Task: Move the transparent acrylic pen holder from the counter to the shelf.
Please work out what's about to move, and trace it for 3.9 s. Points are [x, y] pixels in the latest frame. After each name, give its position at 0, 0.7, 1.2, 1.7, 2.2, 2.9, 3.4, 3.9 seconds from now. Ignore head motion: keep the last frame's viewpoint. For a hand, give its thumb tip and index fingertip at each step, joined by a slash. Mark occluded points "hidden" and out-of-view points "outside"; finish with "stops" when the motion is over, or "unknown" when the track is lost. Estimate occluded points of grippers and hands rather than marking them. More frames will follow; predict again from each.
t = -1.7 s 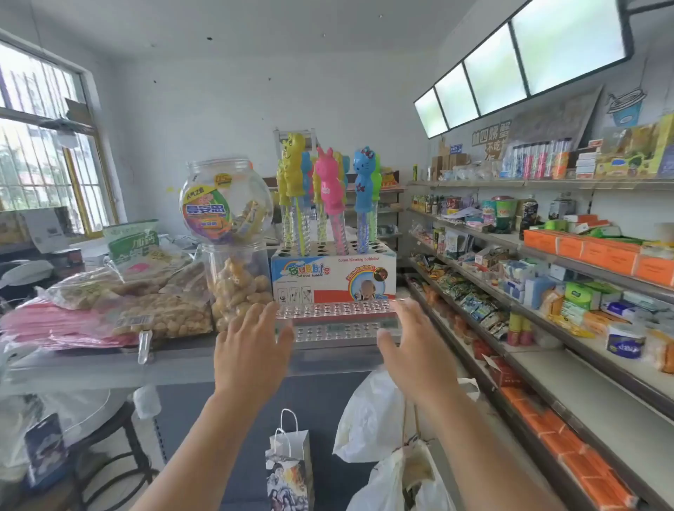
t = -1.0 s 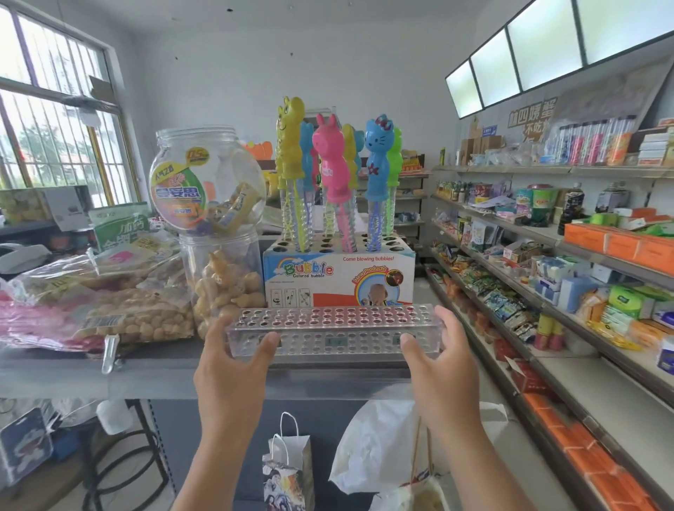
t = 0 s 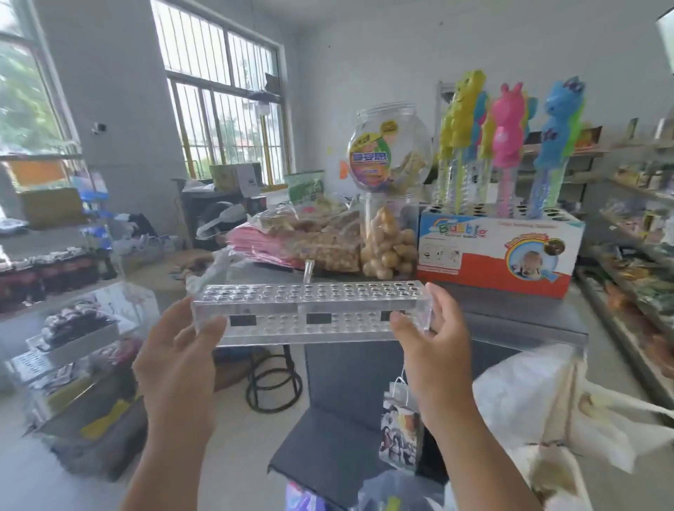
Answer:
transparent acrylic pen holder: [312, 313] outside outside [56, 271] [138, 243] [250, 217] [290, 212] [326, 210]
left hand: [224, 313]/[205, 295] outside outside outside [103, 246]/[99, 234] [227, 218]/[227, 208] [271, 210]/[272, 203] [308, 208]/[308, 203]
right hand: [394, 312]/[422, 277] [38, 398]/[96, 340] [65, 305]/[100, 278] [106, 266]/[134, 252] [169, 241]/[188, 232] [271, 219]/[283, 214] [308, 214]/[319, 211] [342, 213]/[352, 210]

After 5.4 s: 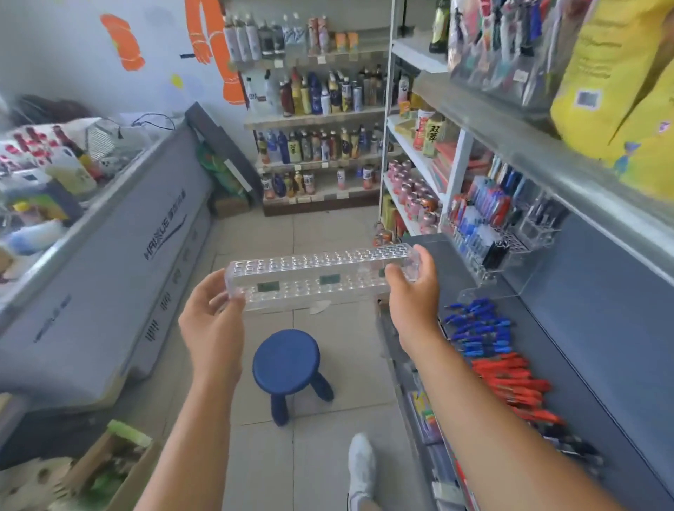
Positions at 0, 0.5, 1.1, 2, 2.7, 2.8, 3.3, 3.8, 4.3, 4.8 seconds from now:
transparent acrylic pen holder: [321, 275] [356, 199] [425, 209] [448, 251] [471, 269] [480, 264] [479, 264] [481, 261] [482, 268] [478, 272]
left hand: [241, 285]/[232, 269] [306, 180]/[307, 163] [383, 167]/[388, 156] [416, 197]/[423, 187] [424, 224]/[434, 213] [425, 225]/[433, 213] [417, 232]/[425, 220] [420, 228]/[426, 221] [421, 232]/[430, 229] [416, 238]/[428, 232]
right hand: [393, 264]/[414, 241] [406, 182]/[422, 172] [461, 195]/[484, 198] [448, 243]/[462, 249] [454, 266]/[472, 273] [456, 267]/[473, 273] [441, 270]/[454, 269] [447, 277]/[459, 273] [453, 280]/[464, 276] [444, 285]/[458, 280]

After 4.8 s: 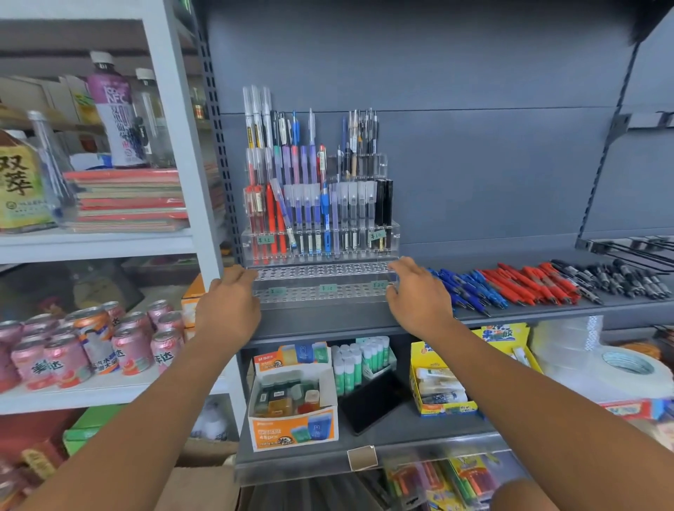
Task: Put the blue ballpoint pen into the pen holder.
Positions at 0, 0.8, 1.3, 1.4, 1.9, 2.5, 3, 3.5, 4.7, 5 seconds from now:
transparent acrylic pen holder: [324, 284] [299, 288] stops
bunch of blue ballpoint pens: [455, 292] [455, 292] [455, 292] [455, 292] [459, 264] [468, 271] [464, 271] [474, 273] [473, 276] [471, 282]
pile of black pens: [611, 280] [611, 280] [611, 280] [611, 280] [584, 280] [567, 281] [550, 275] [536, 275] [527, 275] [529, 274]
pile of red pens: [530, 284] [530, 284] [530, 284] [530, 284] [530, 284] [530, 284] [521, 284] [520, 282] [513, 284] [514, 282]
left hand: [249, 298]/[253, 274] [428, 280]/[418, 265] [477, 283]/[463, 280] [479, 282]/[464, 281] [482, 273]/[465, 274] [476, 270]/[440, 276] [461, 269]/[440, 277] [465, 271]/[446, 277] [458, 268]/[446, 282] [457, 258]/[443, 265]
right hand: [391, 283]/[390, 263] [483, 283]/[484, 264] [552, 280]/[553, 272] [561, 275]/[564, 269] [618, 263]/[643, 267] [573, 256]/[595, 267] [558, 265]/[562, 269] [535, 260]/[537, 274] [525, 264]/[532, 278] [524, 262]/[530, 278]

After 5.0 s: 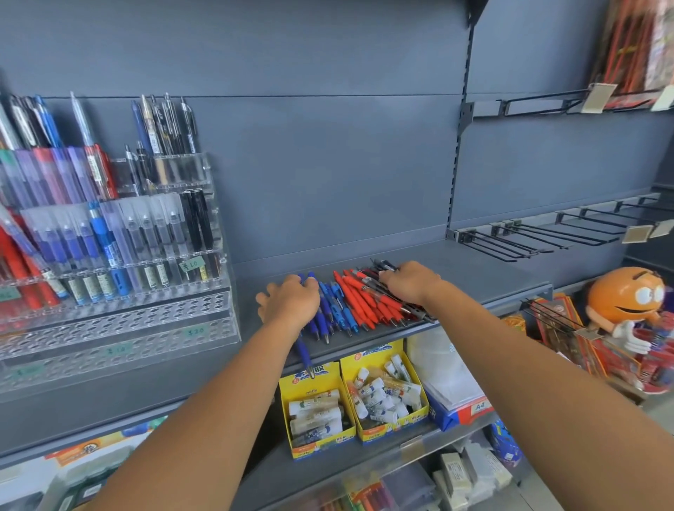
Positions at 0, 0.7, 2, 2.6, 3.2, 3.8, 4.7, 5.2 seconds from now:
bunch of blue ballpoint pens: [313, 311] [304, 309] [306, 313] [302, 317] [290, 312] [275, 275] [278, 273] [271, 304]
pile of black pens: [390, 282] [385, 284] [371, 282] [415, 290] [416, 292] [413, 292] [398, 288] [390, 285]
pile of red pens: [366, 299] [367, 301] [357, 302] [348, 305] [346, 305] [346, 314] [338, 310] [338, 310]
pile of blue pens: [335, 307] [331, 307] [334, 314] [327, 313] [319, 306] stops
left hand: [306, 277]/[299, 284] [299, 308]/[303, 308] [332, 282]/[283, 279] [332, 298]/[285, 282] [296, 304]/[257, 272] [286, 286]/[287, 276] [297, 299]/[295, 271] [289, 284]/[298, 269]
right hand: [379, 272]/[391, 286] [385, 265]/[400, 263] [360, 274]/[369, 268] [342, 279]/[353, 272] [337, 278]/[348, 273] [335, 269]/[345, 267] [271, 196]/[265, 182] [250, 250]/[246, 231]

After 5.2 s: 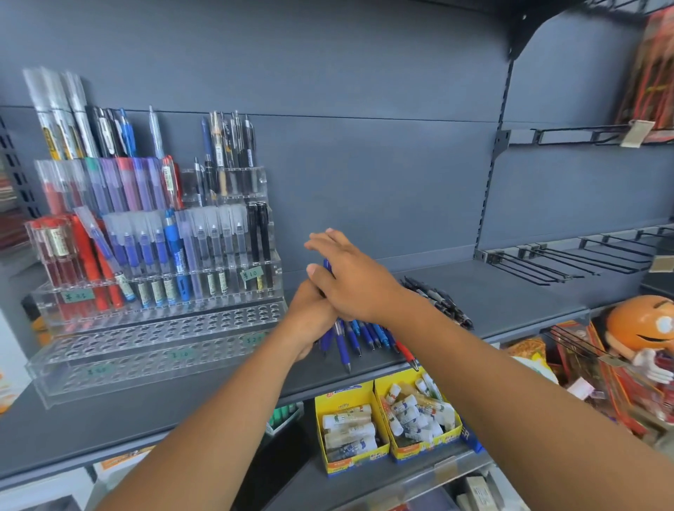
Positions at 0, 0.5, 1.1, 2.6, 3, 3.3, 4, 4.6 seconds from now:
bunch of blue ballpoint pens: [332, 316] [311, 292] [120, 334] [3, 353] outside outside outside outside
light blue ballpoint pen: hidden [323, 287] [127, 329] [27, 292] [24, 296] [3, 283] [5, 306] outside
left hand: [345, 297]/[355, 283] [329, 307]/[321, 284] [164, 341]/[137, 311] [51, 350]/[22, 341] [47, 369]/[26, 370] [35, 365]/[14, 366] [26, 359]/[1, 364] [30, 363]/[6, 362]
right hand: [314, 263]/[307, 244] [328, 226]/[326, 211] [189, 266]/[182, 249] [63, 243]/[64, 244] [46, 259]/[42, 216] [31, 264]/[12, 228] [27, 287]/[12, 256] [6, 304]/outside

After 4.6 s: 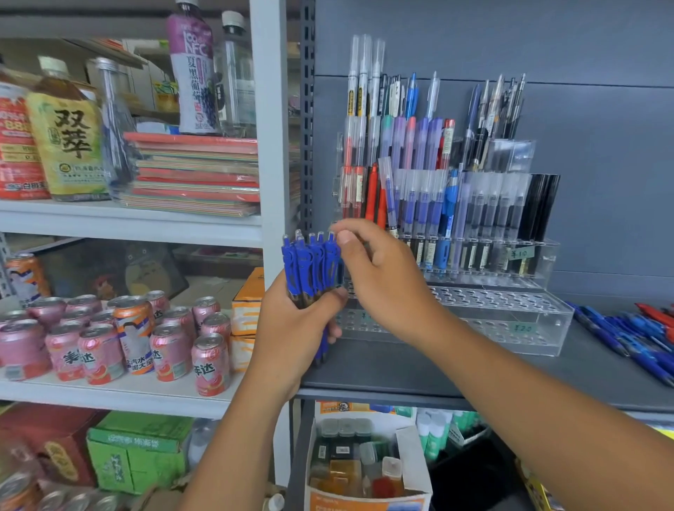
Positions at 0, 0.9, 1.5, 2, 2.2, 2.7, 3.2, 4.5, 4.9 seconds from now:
blue ballpoint pen: [334, 263] [357, 235] [370, 219] [360, 236] [359, 237] [357, 256] [354, 257] [354, 263] [354, 263]
blue ballpoint pen: hidden hidden [343, 265] [341, 266] [341, 266] [341, 265] [339, 265] [382, 224] [373, 239]
right hand: [344, 229]/[328, 229] [374, 194]/[379, 167] [385, 180]/[384, 149] [369, 203]/[363, 174] [367, 201]/[359, 173] [359, 228]/[352, 201] [356, 228]/[346, 210] [392, 185]/[390, 157] [378, 202]/[376, 176]

